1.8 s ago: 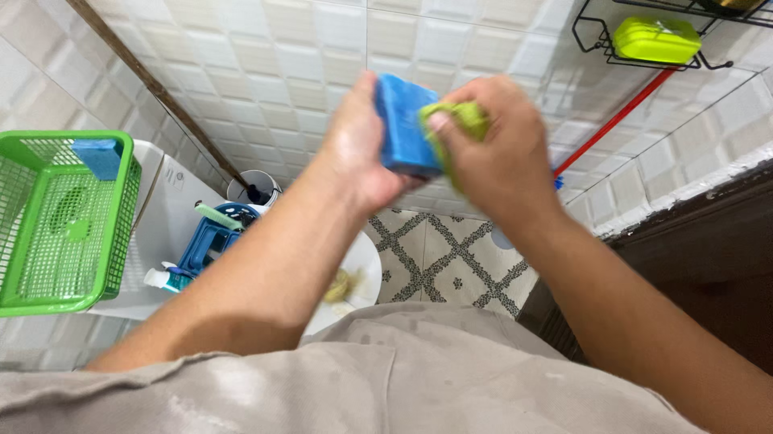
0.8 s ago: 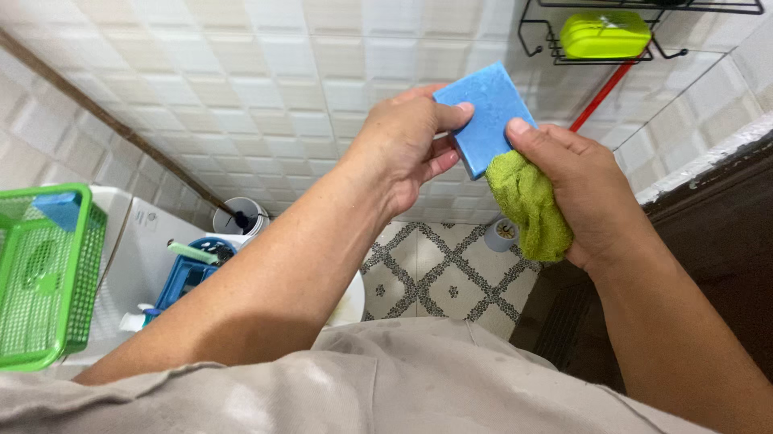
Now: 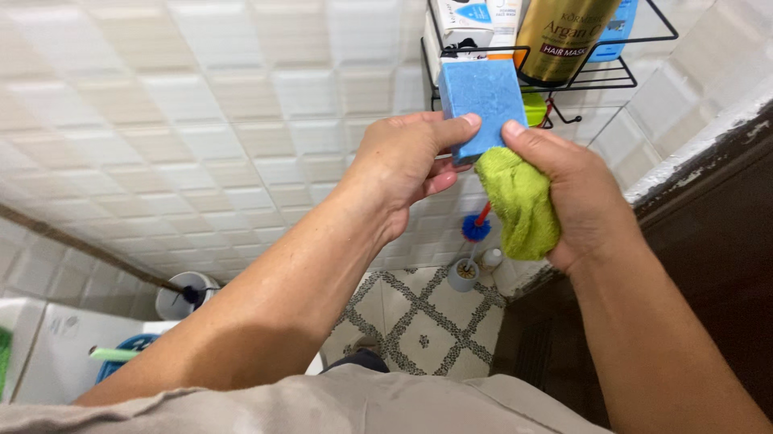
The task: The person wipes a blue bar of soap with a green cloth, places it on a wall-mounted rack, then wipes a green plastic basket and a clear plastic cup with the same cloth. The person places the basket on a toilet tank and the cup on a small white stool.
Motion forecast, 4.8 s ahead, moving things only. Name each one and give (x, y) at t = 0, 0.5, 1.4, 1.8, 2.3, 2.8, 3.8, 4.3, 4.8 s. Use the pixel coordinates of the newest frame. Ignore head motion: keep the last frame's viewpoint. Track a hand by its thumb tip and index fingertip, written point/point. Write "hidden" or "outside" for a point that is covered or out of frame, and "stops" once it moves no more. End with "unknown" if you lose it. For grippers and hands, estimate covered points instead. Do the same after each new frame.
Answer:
blue soap bar: (483, 106) (523, 90) (525, 98) (542, 18) outside outside (461, 51) (463, 68) (531, 88)
green cloth: (519, 201) (577, 198) (652, 26) (735, 10) (741, 107) (692, 123) (586, 26) (582, 11) (582, 185)
light blue baby bath bottle: (614, 30) (614, 30) (612, 34) outside (665, 116) (628, 131) (546, 34) (538, 20) (538, 4)
left hand: (475, 122)/(474, 130) (516, 103)/(510, 117) (512, 113)/(507, 121) (503, 26)/(528, 34) outside outside (429, 52)/(463, 60) (433, 66)/(463, 79) (506, 86)/(520, 111)
right hand: (514, 128)/(491, 141) (591, 106)/(562, 129) (616, 9)/outside outside (676, 74)/(698, 23) (643, 95)/(659, 37) (548, 5)/outside outside (538, 119)/(516, 141)

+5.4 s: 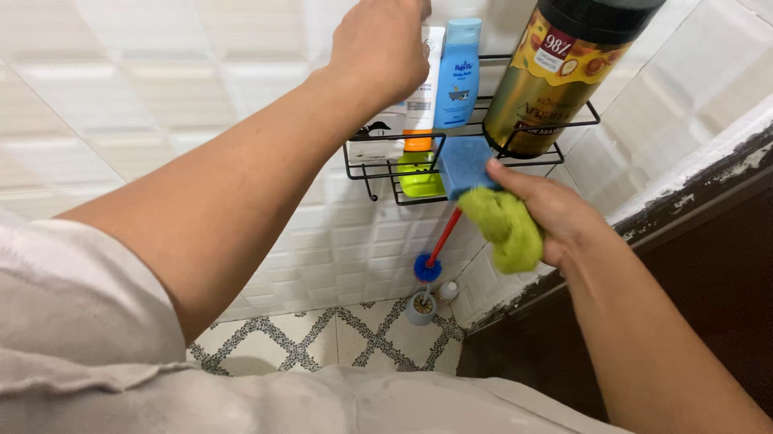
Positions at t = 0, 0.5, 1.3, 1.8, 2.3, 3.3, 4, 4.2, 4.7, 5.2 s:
blue soap bar: (467, 166) (464, 158) (462, 153) (464, 155) (458, 153) (453, 161) stops
green cloth: (504, 228) (479, 219) (478, 219) (479, 221) (473, 221) (340, 308) (349, 393) outside outside outside
left hand: (422, 48)/(421, 15) (413, 68)/(395, 9) (410, 23)/outside (409, 42)/outside (368, 63)/(354, 25) (236, 285)/(245, 271) outside outside outside outside
right hand: (491, 164)/(474, 185) (482, 166)/(470, 174) (480, 165)/(465, 175) (491, 170)/(482, 174) (487, 166)/(492, 171) (346, 273)/(332, 274) (347, 370)/(329, 372) (336, 420)/(315, 414) outside outside

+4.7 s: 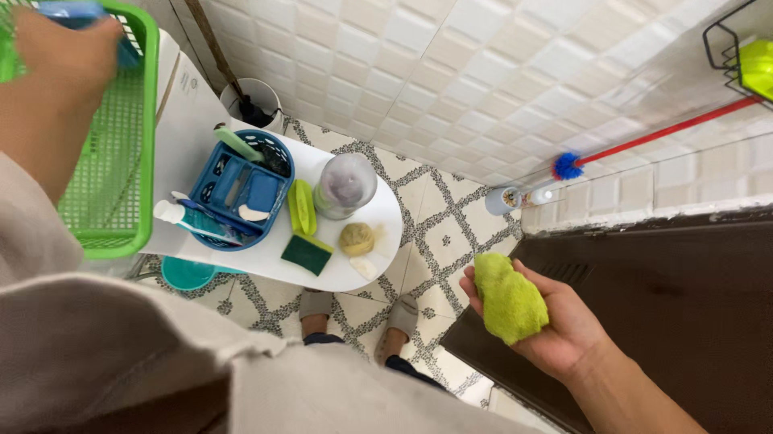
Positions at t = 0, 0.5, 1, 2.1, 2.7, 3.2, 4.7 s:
blue soap bar: (91, 27) (238, 189) (105, 153) outside outside outside outside
green cloth: (510, 298) (466, 291) (498, 300) outside outside outside outside
left hand: (137, 15)/(119, 16) (225, 170)/(228, 175) (99, 110)/(110, 121) (709, 70)/(748, 115) outside outside outside
right hand: (519, 261)/(479, 265) (473, 253)/(434, 258) (512, 259)/(473, 263) outside outside outside outside

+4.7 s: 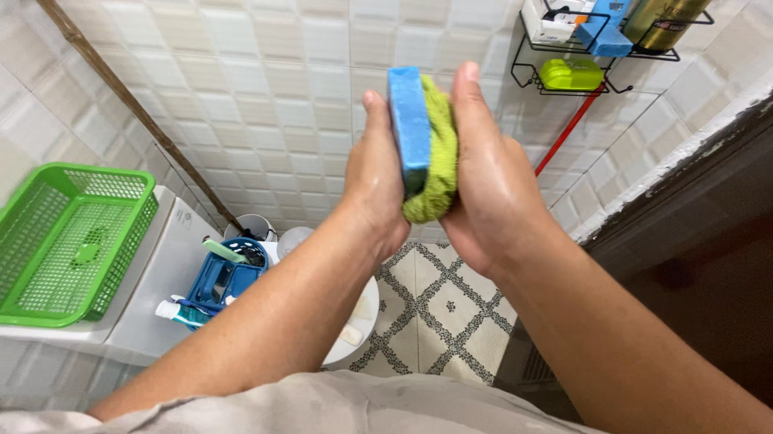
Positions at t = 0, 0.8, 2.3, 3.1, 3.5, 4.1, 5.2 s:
blue soap bar: (409, 124) (472, 141) (511, 147) (493, 133) (493, 140) (488, 136) (432, 165)
green cloth: (436, 154) (438, 183) (458, 133) (441, 169) (443, 170) (436, 166) (451, 112)
left hand: (368, 95)/(429, 109) (401, 141)/(447, 140) (432, 110)/(454, 91) (455, 140)/(457, 128) (450, 136)/(461, 133) (444, 138)/(443, 126) (420, 115)/(443, 138)
right hand: (477, 76)/(405, 97) (491, 113)/(468, 117) (508, 76)/(482, 82) (487, 102)/(480, 85) (505, 76)/(494, 83) (500, 96)/(503, 89) (459, 131)/(444, 135)

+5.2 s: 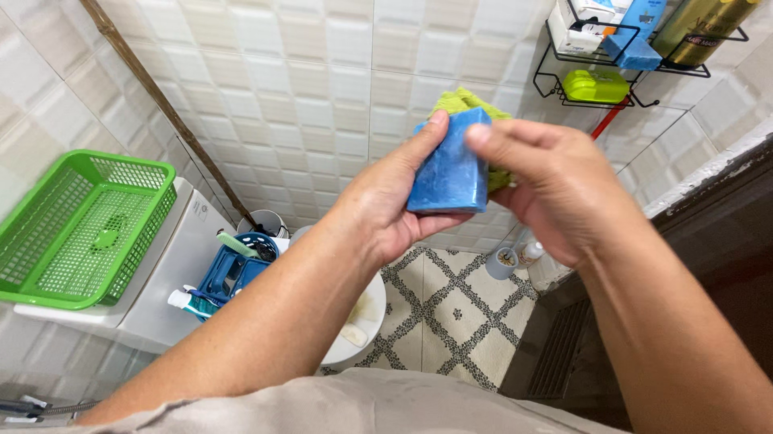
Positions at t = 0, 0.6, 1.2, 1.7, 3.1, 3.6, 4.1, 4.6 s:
blue soap bar: (451, 164) (428, 187) (428, 181) (433, 184) (443, 175) (405, 147) (413, 132) (470, 143)
green cloth: (473, 111) (472, 147) (497, 165) (469, 142) (476, 187) (446, 202) (473, 158) (513, 173)
left hand: (441, 114)/(462, 138) (419, 134)/(437, 150) (439, 151)/(430, 150) (453, 147)/(441, 137) (409, 113)/(439, 115) (373, 98)/(414, 101) (379, 92)/(418, 104) (443, 90)/(481, 117)
right hand: (481, 131)/(465, 135) (459, 129)/(459, 97) (491, 129)/(477, 114) (471, 118)/(451, 98) (457, 158)/(453, 134) (440, 181)/(424, 154) (453, 157)/(472, 125) (521, 120)/(516, 121)

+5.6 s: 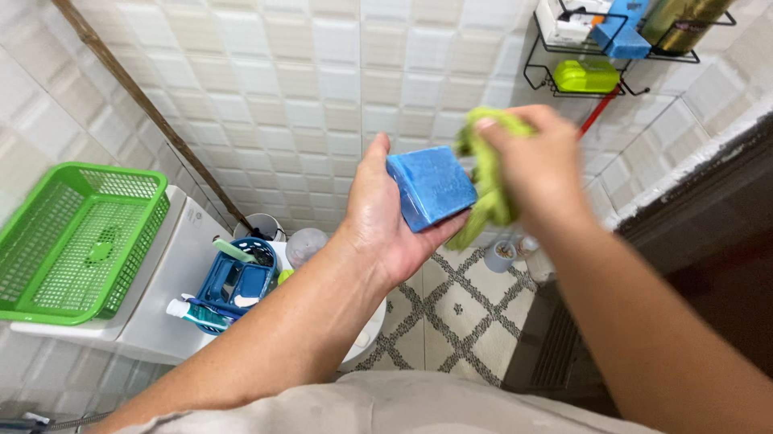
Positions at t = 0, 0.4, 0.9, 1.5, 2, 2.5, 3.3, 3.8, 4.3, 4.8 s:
blue soap bar: (431, 187) (437, 181) (413, 155) (431, 153) (400, 154) (420, 139) (404, 152) (435, 164) (399, 170) (389, 168)
green cloth: (487, 171) (511, 143) (495, 131) (530, 142) (513, 129) (492, 152) (498, 167) (498, 135) (430, 136) (415, 161)
left hand: (379, 140)/(444, 152) (379, 124)/(457, 145) (357, 96)/(436, 115) (373, 83)/(455, 113) (348, 95)/(423, 115) (348, 64)/(447, 87) (345, 86)/(429, 110) (375, 89)/(463, 123) (354, 116)/(427, 124) (353, 123)/(427, 137)
right hand: (489, 126)/(496, 119) (525, 91)/(527, 111) (479, 135)/(458, 128) (533, 119)/(532, 118) (576, 83)/(527, 83) (501, 121)/(476, 141) (533, 112)/(482, 118) (514, 95)/(467, 111) (419, 138)/(423, 134) (411, 170)/(408, 153)

